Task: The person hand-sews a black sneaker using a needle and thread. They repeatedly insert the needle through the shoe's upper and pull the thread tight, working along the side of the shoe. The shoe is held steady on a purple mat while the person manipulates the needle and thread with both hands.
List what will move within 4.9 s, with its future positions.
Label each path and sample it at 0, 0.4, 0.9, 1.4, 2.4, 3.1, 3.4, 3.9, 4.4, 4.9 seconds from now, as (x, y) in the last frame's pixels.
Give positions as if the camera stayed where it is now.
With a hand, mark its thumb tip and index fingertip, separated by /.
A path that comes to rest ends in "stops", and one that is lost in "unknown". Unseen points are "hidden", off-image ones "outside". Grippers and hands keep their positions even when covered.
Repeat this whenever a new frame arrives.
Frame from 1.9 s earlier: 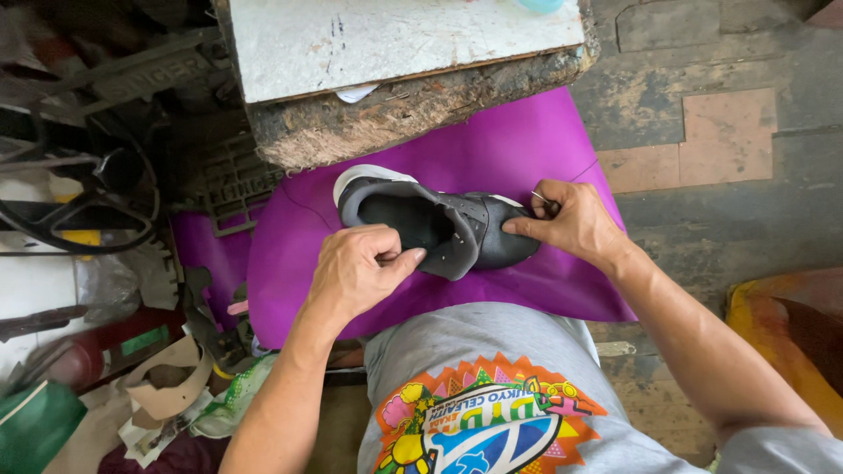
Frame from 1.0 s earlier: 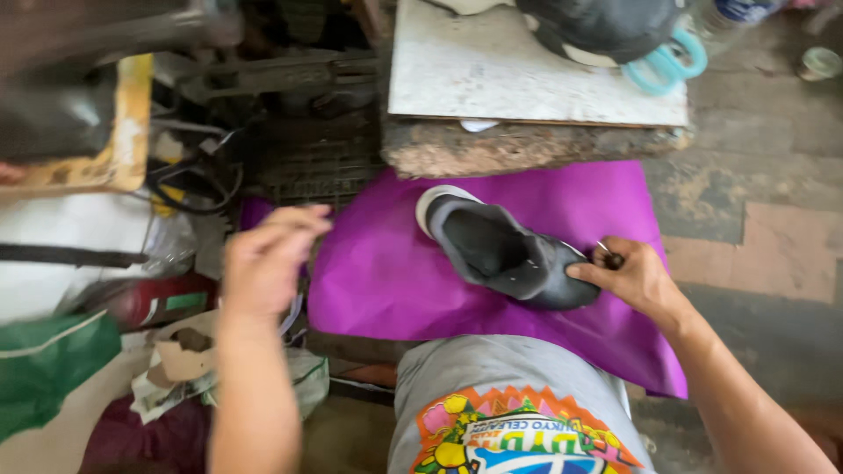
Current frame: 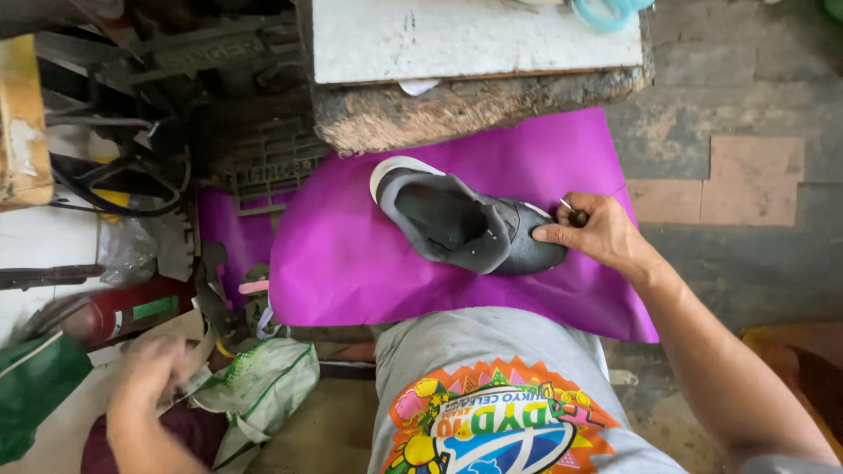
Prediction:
black sneaker with white sole: (468, 224) (470, 227) (443, 230) (445, 228) (445, 227) (440, 229) (438, 234) (451, 235) (470, 241) (480, 235)
sewing awl with dark handle: (574, 213) (580, 221) (556, 235) (603, 207) (547, 248) (524, 233) hidden hidden hidden (545, 211)
thin dark thread: (404, 254) (479, 233) (605, 197) (605, 197) (605, 197) (605, 197) (605, 197) hidden hidden hidden
left hand: (184, 346)/(178, 348) (517, 207)/(504, 233) (481, 260)/(488, 232) (487, 266)/(489, 251) (494, 250)/(505, 232) (495, 268)/(503, 234) (501, 276)/(509, 242) (520, 280)/(527, 251) (523, 241)/(529, 242) (463, 247)/(457, 235)
right hand: (538, 234)/(560, 228) (547, 245)/(561, 233) (532, 252)/(541, 243) (607, 222)/(598, 202) (542, 254)/(532, 243) (528, 247)/(537, 248) (530, 251)/(540, 254) (534, 267)/(543, 265) (554, 237)/(548, 234) (553, 220)/(574, 228)

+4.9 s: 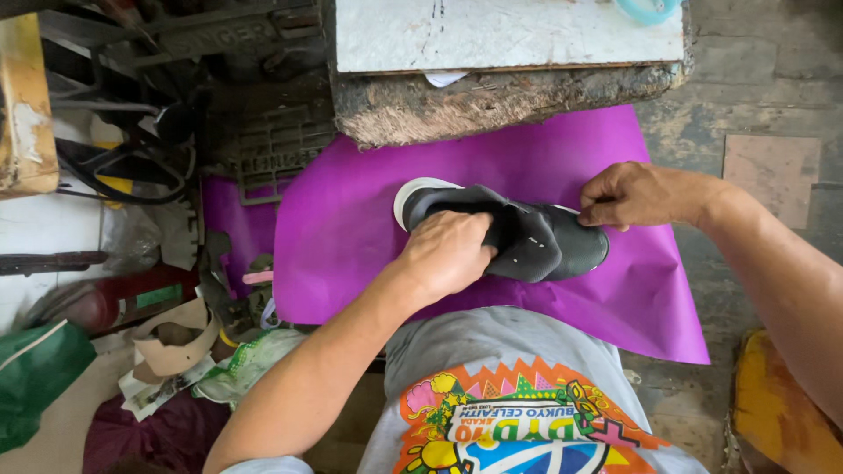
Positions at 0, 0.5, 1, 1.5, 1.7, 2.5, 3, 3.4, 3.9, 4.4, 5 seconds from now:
black sneaker with white sole: (507, 234) (500, 237) (502, 236) (506, 237) (509, 241) (512, 242) (511, 242) (512, 240) (507, 247) stops
thin dark thread: hidden hidden (431, 219) (422, 230) (419, 234) (409, 249) (462, 228) hidden hidden hidden hidden
left hand: (490, 247)/(483, 234) (390, 268)/(370, 297) (340, 216)/(353, 216) (499, 242)/(499, 257) (510, 244)/(504, 252) (370, 260)/(379, 264) (418, 209)/(427, 223) (504, 242)/(502, 244) (519, 259)/(512, 281) (503, 258)/(502, 273) (509, 257)/(506, 269)
right hand: (583, 221)/(605, 230) (581, 221)/(602, 232) (585, 221)/(601, 232) (590, 223)/(594, 230) (593, 226)/(598, 233) stops

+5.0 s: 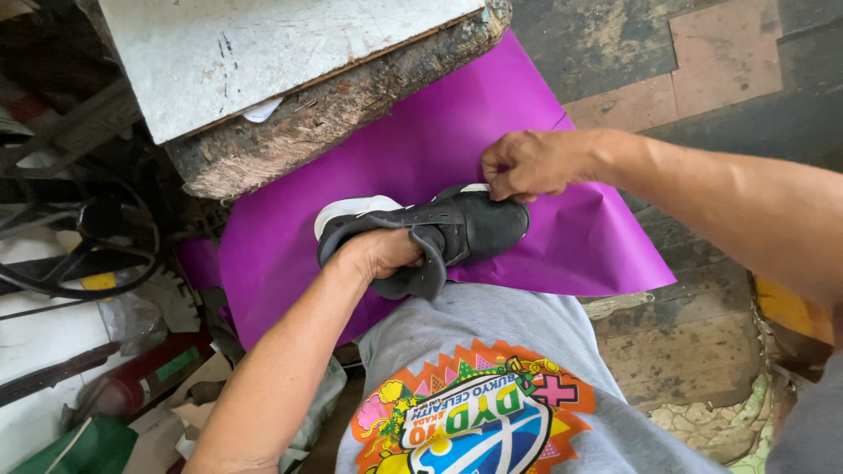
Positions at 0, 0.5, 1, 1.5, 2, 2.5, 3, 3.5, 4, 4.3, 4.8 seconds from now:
sewing awl with dark handle: hidden hidden hidden hidden hidden hidden hidden (516, 209) (538, 185) (522, 170) (537, 145)
thin dark thread: hidden hidden hidden hidden hidden hidden hidden (527, 151) (525, 155) (516, 161) (501, 164)
left hand: (446, 239)/(447, 251) (426, 225)/(430, 208) (457, 246)/(447, 253) (462, 243)/(450, 257) (465, 244)/(455, 250) (467, 241)/(458, 246) (431, 252)/(428, 253) (404, 240)/(406, 252) stops
right hand: (495, 194)/(502, 194) (496, 208)/(498, 202) (489, 210)/(500, 202) (484, 211)/(498, 210) (498, 211)/(504, 211) (505, 218)/(507, 213) (507, 204)/(503, 200) (514, 216)/(525, 221) (520, 205)/(516, 189) (511, 181)/(523, 179) (524, 156)/(525, 155)

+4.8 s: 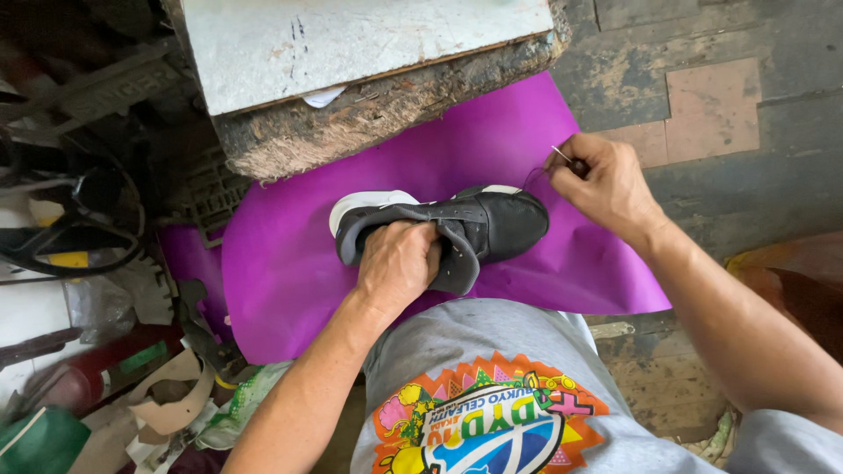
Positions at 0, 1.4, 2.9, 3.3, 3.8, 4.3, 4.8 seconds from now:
sewing awl with dark handle: (572, 162) (669, 136) hidden (554, 187) (565, 195) (577, 147) (554, 186)
thin dark thread: (535, 176) (576, 182) hidden hidden hidden hidden hidden
left hand: (432, 239)/(434, 250) (427, 246)/(430, 251) (420, 240)/(418, 233) (422, 245)/(414, 257) (422, 240)/(415, 257) (411, 251)/(419, 260) (434, 236)/(440, 241)
right hand: (558, 171)/(559, 171) (650, 170)/(641, 172) (767, 100)/(779, 103) (551, 192)/(550, 181) (533, 214)/(533, 182) (551, 146)/(550, 156) (523, 210)/(539, 183)

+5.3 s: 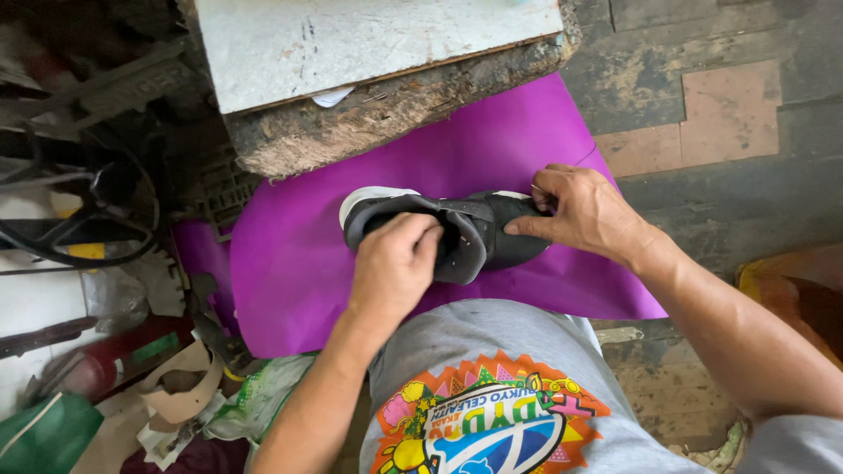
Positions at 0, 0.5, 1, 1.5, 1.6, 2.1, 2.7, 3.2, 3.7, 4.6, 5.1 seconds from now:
black sneaker with white sole: (448, 233) (447, 233) (449, 229) (454, 234) (452, 232) (406, 234) (399, 233) stops
sewing awl with dark handle: (545, 200) (533, 197) (574, 175) (585, 210) (581, 211) (532, 230) (513, 228) (510, 226) (508, 224) hidden hidden
left hand: (434, 228)/(436, 229) (455, 246)/(428, 259) (336, 237)/(340, 243) (479, 192)/(476, 214) (497, 206)/(499, 218) (448, 253)/(459, 226) (446, 241)/(460, 229) (447, 241)/(460, 229) (448, 244)/(461, 229) (460, 249)/(470, 226) (463, 251)/(472, 228)
right hand: (513, 229)/(545, 206) (511, 222)/(543, 208) (537, 188)/(548, 181) (554, 225)/(550, 214) (553, 227)/(552, 212) (511, 237)/(513, 217) (507, 235)/(498, 221) (503, 231)/(495, 221) (502, 230)/(495, 221) (501, 223)/(507, 220) (501, 235)/(498, 215)

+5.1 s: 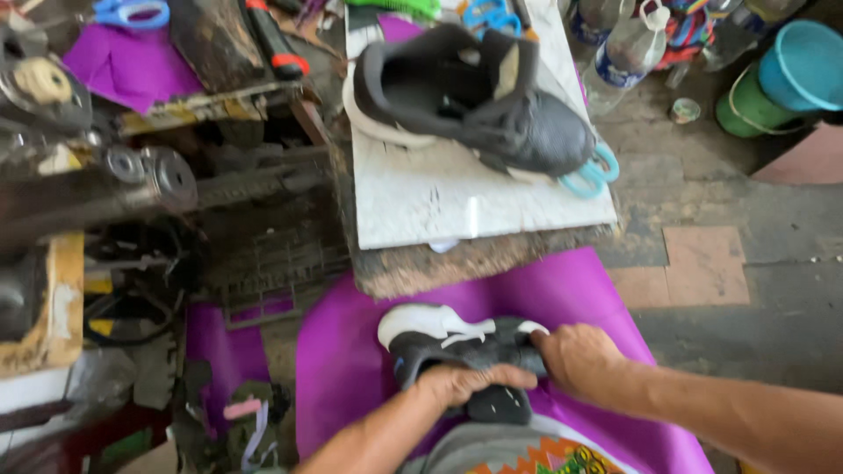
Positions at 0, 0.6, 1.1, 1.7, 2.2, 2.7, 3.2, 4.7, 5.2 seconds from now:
black sneaker with white sole: (464, 352) (458, 345) (517, 367) (510, 361) (503, 356) (509, 365) (524, 364) (526, 374) (518, 371)
sewing awl with dark handle: hidden hidden (581, 324) (573, 317) (570, 323) (569, 329) (590, 336) (596, 347) hidden
left hand: (532, 380)/(533, 358) (530, 369)/(533, 351) (537, 348)/(534, 377) (486, 381)/(476, 393) (414, 465)/(429, 467) (500, 379)/(497, 377) (512, 363)/(517, 375) (531, 381)/(536, 395) (531, 370)/(515, 378)
right hand: (547, 364)/(544, 345) (542, 364)/(540, 343) (584, 333)/(586, 335) (576, 327)/(584, 335) (572, 331)/(586, 337) (582, 337)/(584, 345) (605, 346)/(605, 351) (605, 358)/(612, 362) (612, 361)/(608, 362)

